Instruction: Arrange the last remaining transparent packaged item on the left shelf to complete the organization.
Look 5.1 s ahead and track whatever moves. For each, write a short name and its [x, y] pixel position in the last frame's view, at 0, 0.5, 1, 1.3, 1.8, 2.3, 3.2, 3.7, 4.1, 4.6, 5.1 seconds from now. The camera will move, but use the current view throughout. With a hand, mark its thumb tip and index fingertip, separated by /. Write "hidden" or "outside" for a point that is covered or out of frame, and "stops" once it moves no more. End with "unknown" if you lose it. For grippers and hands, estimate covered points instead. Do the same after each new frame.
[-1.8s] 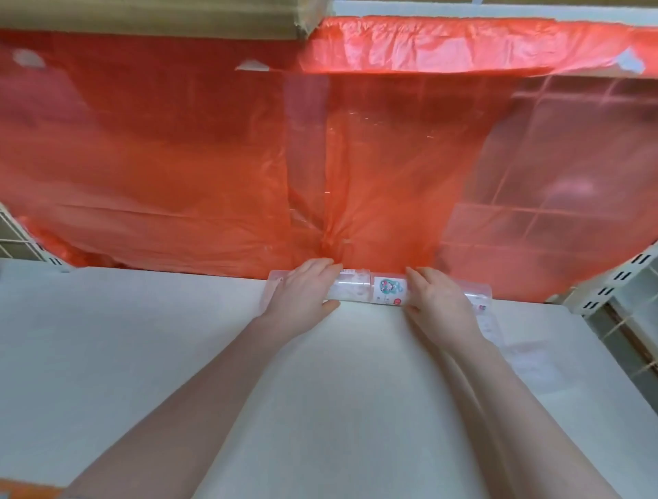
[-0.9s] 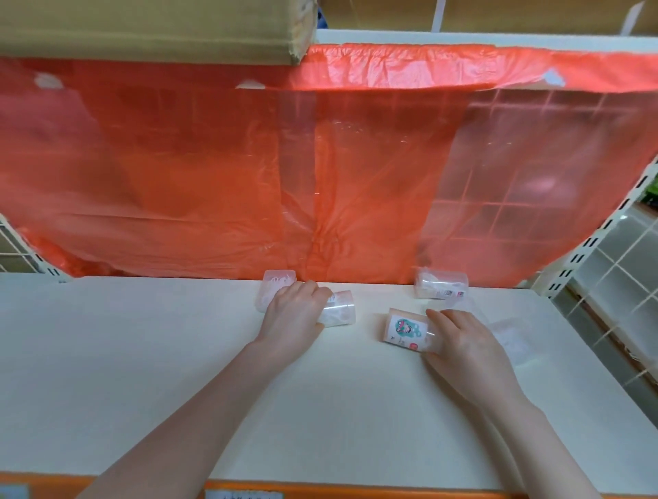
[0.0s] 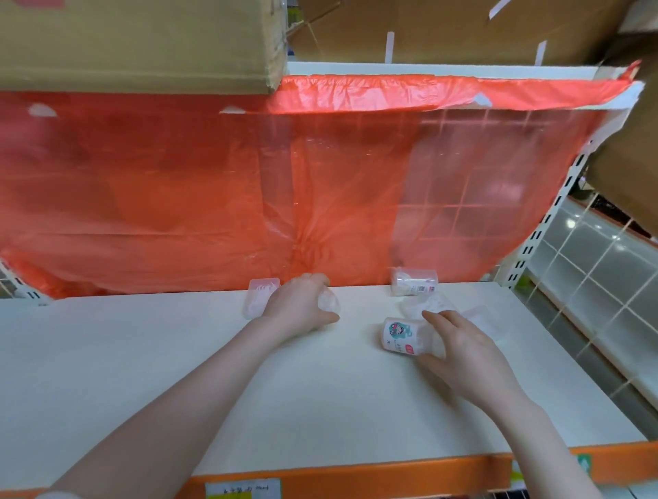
clear cylindrical container: [327, 302] [278, 330] [278, 334] [269, 340] [140, 404] outside outside outside outside outside outside
clear cylindrical container: [408, 337] [375, 332] [361, 332] [360, 334] [271, 378] outside outside outside outside outside outside
left hand: [335, 313]/[328, 280] [280, 330]/[284, 296] [292, 329]/[286, 299] [275, 339]/[277, 302] [135, 410]/[153, 353] outside outside outside outside outside outside
right hand: [420, 349]/[422, 309] [385, 331]/[369, 295] [356, 329]/[340, 298] [360, 333]/[340, 299] [263, 383]/[243, 337] outside outside outside outside outside outside

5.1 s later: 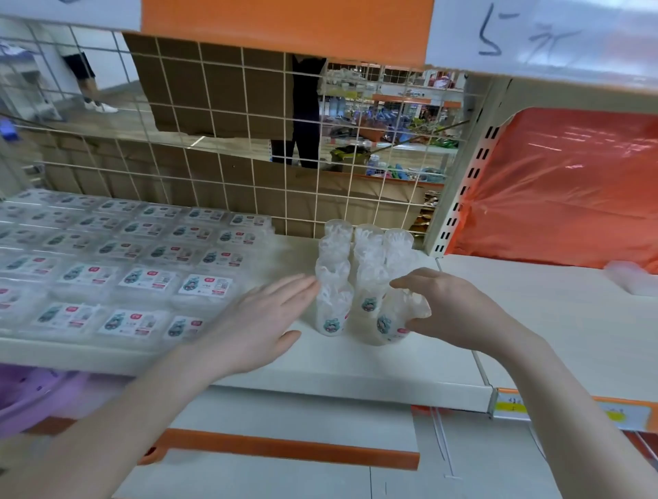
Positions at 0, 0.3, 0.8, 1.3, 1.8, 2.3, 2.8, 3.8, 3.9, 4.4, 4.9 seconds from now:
clear cylindrical container: [398, 316] [373, 315] [366, 316] stops
left hand: [304, 325]/[321, 274] [298, 351]/[297, 306] [294, 344]/[290, 314] [292, 340]/[286, 310] [292, 341]/[283, 314] [342, 393]/[329, 352] [651, 479]/[612, 416] outside outside outside outside
right hand: [404, 318]/[385, 277] [386, 314]/[358, 277] [355, 309]/[357, 272] [364, 312]/[354, 285] [375, 336]/[375, 306] [485, 416]/[498, 387] outside outside outside outside outside

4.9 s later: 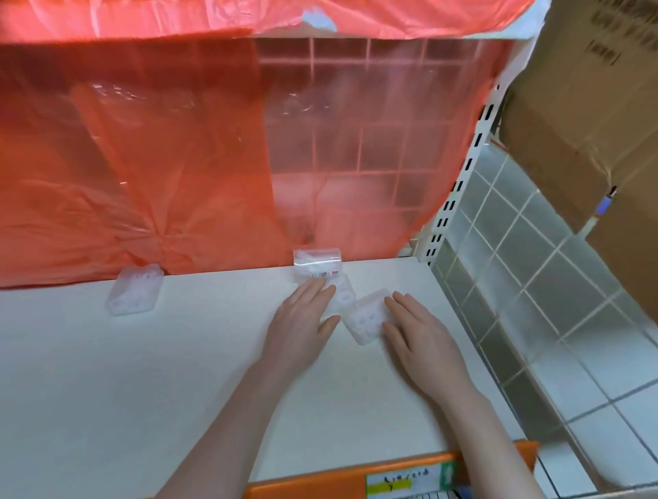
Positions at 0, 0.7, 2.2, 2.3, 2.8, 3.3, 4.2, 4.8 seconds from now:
flat clear plastic box: [337, 293] [282, 339] outside outside hidden hidden outside outside
flat clear plastic box: [368, 316] [368, 331] [74, 487] outside outside outside outside outside
left hand: [336, 310]/[333, 279] [294, 349]/[285, 298] outside outside unknown
right hand: [386, 322]/[386, 295] [361, 348]/[361, 302] outside/[54, 451] outside outside outside outside outside

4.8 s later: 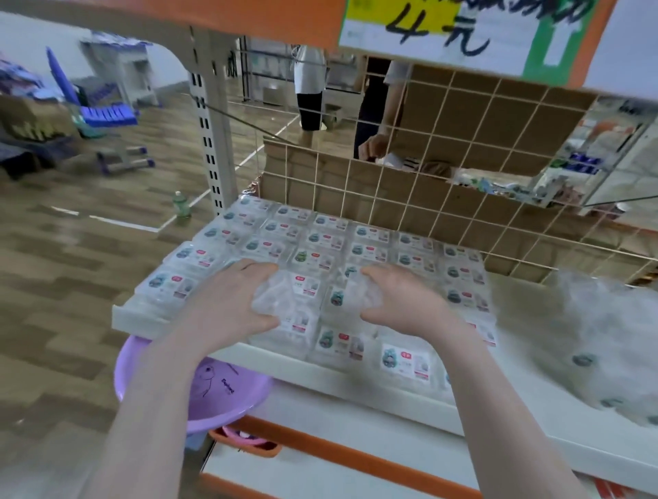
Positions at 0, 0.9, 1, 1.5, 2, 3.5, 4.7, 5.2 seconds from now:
flat clear plastic box: [276, 294] [293, 284] [294, 285] [294, 289] [298, 292] [330, 295] [337, 280] [336, 286]
flat clear plastic box: [362, 294] [355, 271] [364, 281] [385, 303] [358, 337] [345, 342] stops
left hand: [280, 314]/[280, 258] [272, 296]/[282, 248] [274, 294]/[284, 249] [284, 303]/[292, 250] [283, 308]/[293, 258] [315, 311]/[333, 270] [343, 292]/[347, 260] unknown
right hand: [361, 309]/[365, 276] [348, 284]/[360, 238] [362, 291]/[377, 246] [388, 320]/[399, 273] [363, 359]/[367, 307] [416, 317]/[420, 296] [422, 316]/[424, 298] [422, 316]/[424, 298]

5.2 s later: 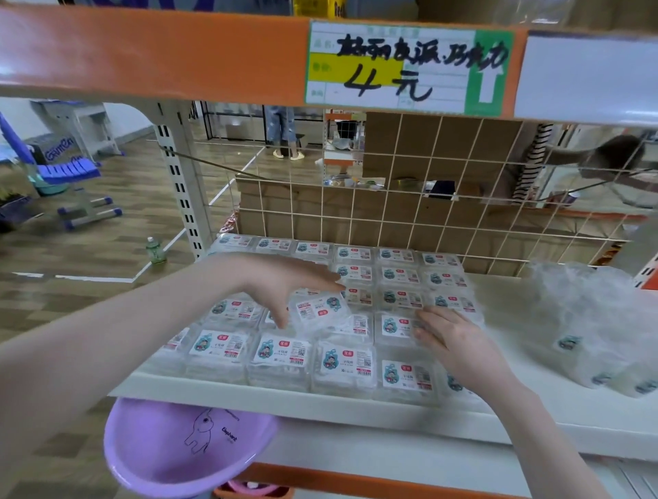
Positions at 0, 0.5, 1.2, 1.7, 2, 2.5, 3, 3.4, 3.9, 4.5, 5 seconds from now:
flat clear plastic box: [326, 310] [326, 316] [323, 334] [343, 323] [367, 332] [351, 348] [359, 349] [356, 344] stops
right hand: [415, 326]/[413, 309] [416, 327]/[414, 309] [417, 332]/[419, 316] [479, 382]/[496, 363] [507, 384]/[518, 358] [531, 400]/[530, 371] [543, 422]/[548, 397] outside outside outside outside

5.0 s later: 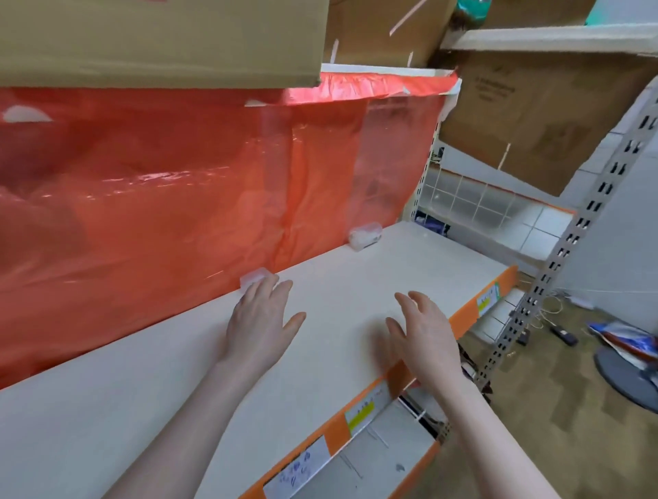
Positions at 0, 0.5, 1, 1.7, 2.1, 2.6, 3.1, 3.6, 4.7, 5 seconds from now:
flat clear plastic box: [255, 280] [255, 280] [259, 281] [284, 303] [296, 311] [257, 347] outside hidden hidden hidden
clear cylindrical container: [365, 236] [365, 236] [357, 235] [366, 258] [367, 261] [340, 278] [181, 435] outside outside outside
left hand: [301, 308]/[288, 278] [293, 287]/[278, 269] [287, 287]/[274, 268] [312, 300]/[268, 297] [312, 319]/[282, 297] [278, 353]/[238, 325] outside unknown
right hand: [390, 315]/[399, 291] [375, 252]/[374, 237] [362, 234]/[358, 229] [365, 261]/[358, 237] [366, 260]/[362, 241] [340, 273]/[325, 254] [166, 446]/[150, 395] outside outside outside

